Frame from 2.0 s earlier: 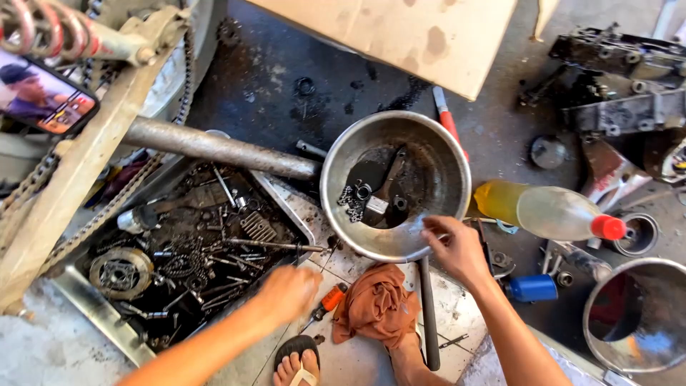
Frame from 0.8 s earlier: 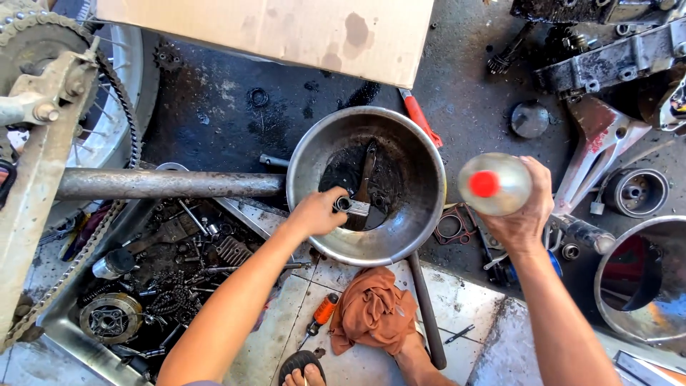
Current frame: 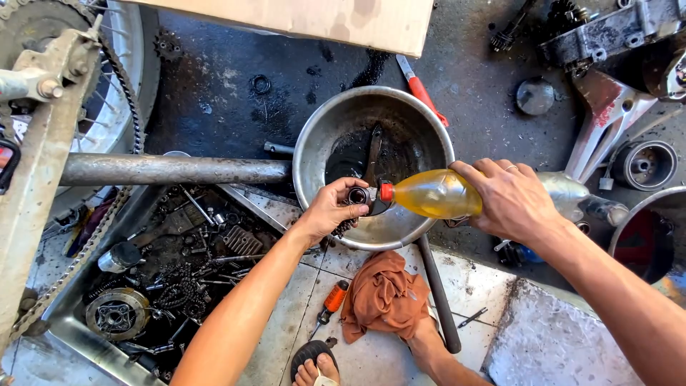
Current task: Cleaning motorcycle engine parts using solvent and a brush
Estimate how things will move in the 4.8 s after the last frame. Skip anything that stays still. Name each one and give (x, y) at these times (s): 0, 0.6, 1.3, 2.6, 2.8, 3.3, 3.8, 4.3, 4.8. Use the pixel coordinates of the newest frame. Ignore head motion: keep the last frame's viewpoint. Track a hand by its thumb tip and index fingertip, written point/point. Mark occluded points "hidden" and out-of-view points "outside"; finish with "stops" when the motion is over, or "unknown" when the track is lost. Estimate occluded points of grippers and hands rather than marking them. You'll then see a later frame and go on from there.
plastic bottle of yellow solvent with red cap: (485, 194) (496, 193) (491, 195) (492, 199) (494, 199) (495, 202) (497, 204) (500, 200) (489, 207)
timing chain bunched with small sprocket: (352, 206) (347, 203) (349, 210) (345, 206) (348, 201) (347, 201) (339, 201) stops
left hand: (366, 211)/(368, 186) (363, 212)/(364, 181) (357, 198)/(360, 181) (359, 203)/(346, 185) (364, 211)/(354, 188) (356, 188)/(348, 201) (351, 200)/(341, 184) (352, 195)/(346, 180) (327, 159)/(339, 176)
right hand: (472, 216)/(456, 159) (479, 219)/(453, 165) (480, 218)/(452, 172) (474, 223)/(446, 170) (474, 221)/(445, 171) (472, 221)/(449, 169) (475, 229)/(448, 174) (469, 215)/(454, 165) (463, 228)/(445, 174)

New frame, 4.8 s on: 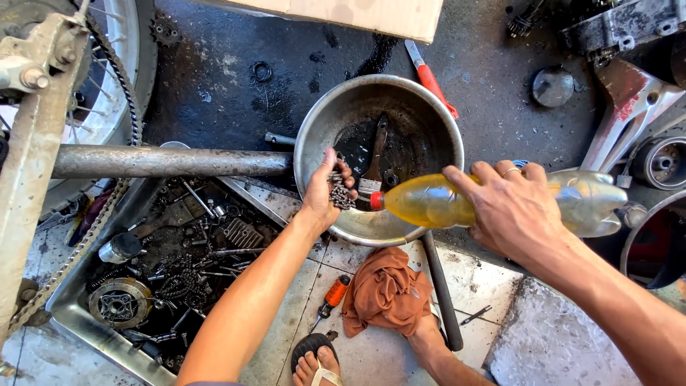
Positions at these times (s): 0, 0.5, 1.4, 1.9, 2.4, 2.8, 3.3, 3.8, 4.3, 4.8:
plastic bottle of yellow solvent with red cap: (499, 202) (505, 199) (517, 195) (518, 189) (519, 193) (517, 192) (515, 187) (513, 198) (503, 201) (461, 203)
timing chain bunched with small sprocket: (340, 190) (337, 177) (357, 170) (353, 175) (355, 170) (353, 172) (352, 170) (352, 174) (355, 171) (341, 152)
left hand: (329, 149)/(342, 166) (293, 147)/(327, 156) (372, 177)/(368, 155) (363, 156)/(364, 148) (346, 136)/(353, 143) (358, 148)/(349, 144) (353, 139)/(361, 140) (355, 160)/(355, 142) (350, 150)/(354, 138) (348, 143)/(345, 129)
right hand: (471, 222)/(453, 165) (475, 217)/(457, 162) (491, 207)/(471, 152) (501, 205)/(475, 146) (499, 210)/(473, 151) (500, 208)/(470, 149) (496, 208)/(474, 144) (491, 214)/(471, 150) (484, 222)/(471, 154) (465, 235)/(464, 164)

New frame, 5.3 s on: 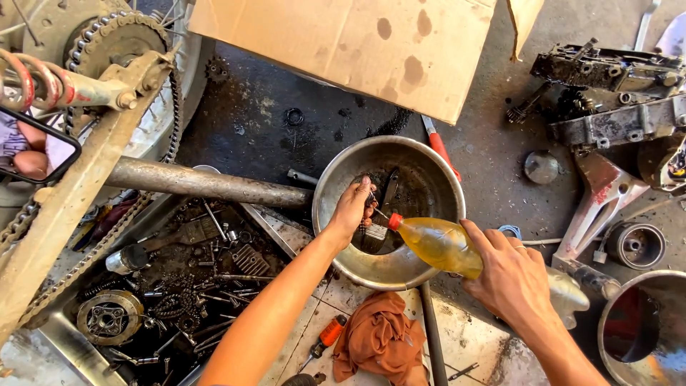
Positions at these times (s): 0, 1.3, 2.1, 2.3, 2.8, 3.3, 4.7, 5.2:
plastic bottle of yellow solvent with red cap: (482, 261) (525, 232) (524, 238) (523, 240) (473, 241) (489, 251) (484, 251) (487, 258)
timing chain bunched with small sprocket: (367, 199) (366, 201) outside hidden hidden hidden hidden hidden
small dark metal part with round hole: hidden hidden hidden hidden (390, 198) (385, 201) (374, 196) (368, 209)
left hand: (366, 179)/(374, 191) (369, 199)/(371, 194) (511, 88)/(501, 29) (414, 217)/(438, 199) (396, 204)/(391, 196) (388, 216)/(392, 191) (391, 210)/(389, 186) (370, 188)/(387, 183)
right hand: (470, 283)/(466, 217) (498, 251)/(553, 207) (501, 256)/(552, 218) (503, 264)/(549, 220) (473, 276)/(479, 216) (477, 272)/(476, 216) (476, 277)/(473, 215) (474, 285)/(468, 220)

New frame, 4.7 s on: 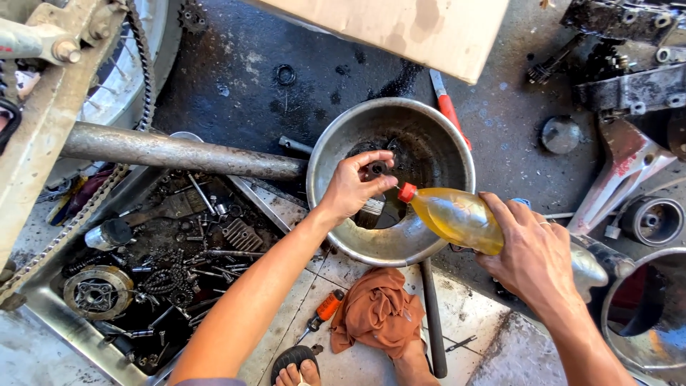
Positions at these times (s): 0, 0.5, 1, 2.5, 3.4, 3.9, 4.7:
plastic bottle of yellow solvent with red cap: (495, 232) (489, 239) (469, 240) (520, 209) (541, 221) (514, 229) (575, 207)
small dark metal part with round hole: (376, 169) (369, 184) (376, 178) (386, 170) hidden hidden hidden
left hand: (395, 186)/(394, 158) (372, 161)/(392, 155) (388, 178)/(388, 177) (375, 174)/(386, 164) (377, 57)/outside (208, 238)/(211, 224) (217, 214)/(208, 213)
right hand: (484, 258)/(485, 192) (481, 267)/(480, 197) (471, 264)/(484, 201) (485, 230)/(548, 179) (511, 216)/(577, 202) (510, 217)/(558, 213) (527, 208)/(592, 200)

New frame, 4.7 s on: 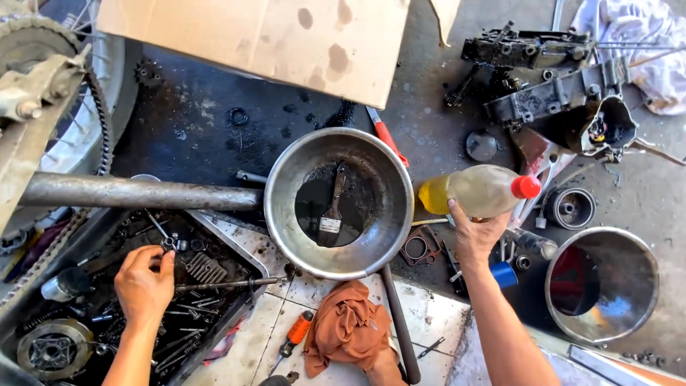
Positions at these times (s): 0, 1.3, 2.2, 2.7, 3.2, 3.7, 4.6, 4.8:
paintbrush with dark wooden handle: (333, 207) (333, 207) (340, 241) (339, 228) (339, 229) (335, 241) (327, 241) (334, 237)
small metal rocker arm: (171, 244) (288, 225) (292, 215) (312, 222) (311, 224) (313, 212) (303, 216) (306, 216)
left hand: (172, 255)/(163, 254) (284, 205)/(296, 212) (288, 197)/(297, 197) (312, 207)/(318, 203) (314, 202)/(318, 205) (293, 191)/(325, 210) (278, 187)/(318, 201) (286, 190)/(321, 203)
right hand: (454, 204)/(501, 188) (350, 188)/(350, 185) (341, 256)/(336, 244) (341, 236)/(343, 229) (335, 236)/(335, 229) (328, 250)/(327, 243) (328, 249)/(319, 247) (331, 246)/(326, 243)

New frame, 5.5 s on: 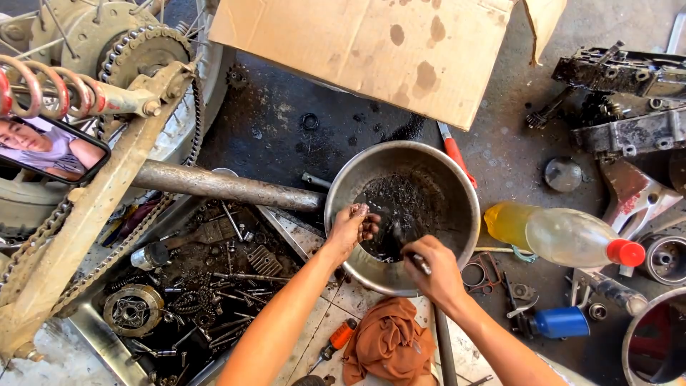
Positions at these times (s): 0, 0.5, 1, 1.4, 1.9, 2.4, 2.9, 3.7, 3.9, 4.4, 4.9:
paintbrush with dark wooden handle: (408, 247) (396, 253) (405, 252) (403, 252) (419, 241) (411, 246) (410, 246) (416, 249) (420, 249) (433, 247) (422, 236)
small black toothed gear: hidden hidden hidden hidden hidden hidden (198, 306) (195, 295) (260, 251) (366, 220) (374, 224)
left hand: (364, 206)/(367, 210) (358, 200)/(370, 208) (362, 208)/(367, 212) (359, 203)/(366, 212) (368, 229)/(370, 218) (257, 246)/(266, 231) (204, 314)/(187, 304) (183, 285)/(203, 276) (246, 238)/(273, 236) (360, 204)/(378, 204) (366, 206)/(377, 206)
right hand: (407, 263)/(403, 252) (388, 264)/(386, 260) (402, 261)/(395, 254) (399, 260)/(394, 256) (415, 251)/(415, 244) (413, 258)/(413, 246) (410, 257)/(411, 245) (412, 255)/(413, 250) (415, 256)/(415, 249) (428, 253)/(433, 251) (418, 242)/(422, 239)

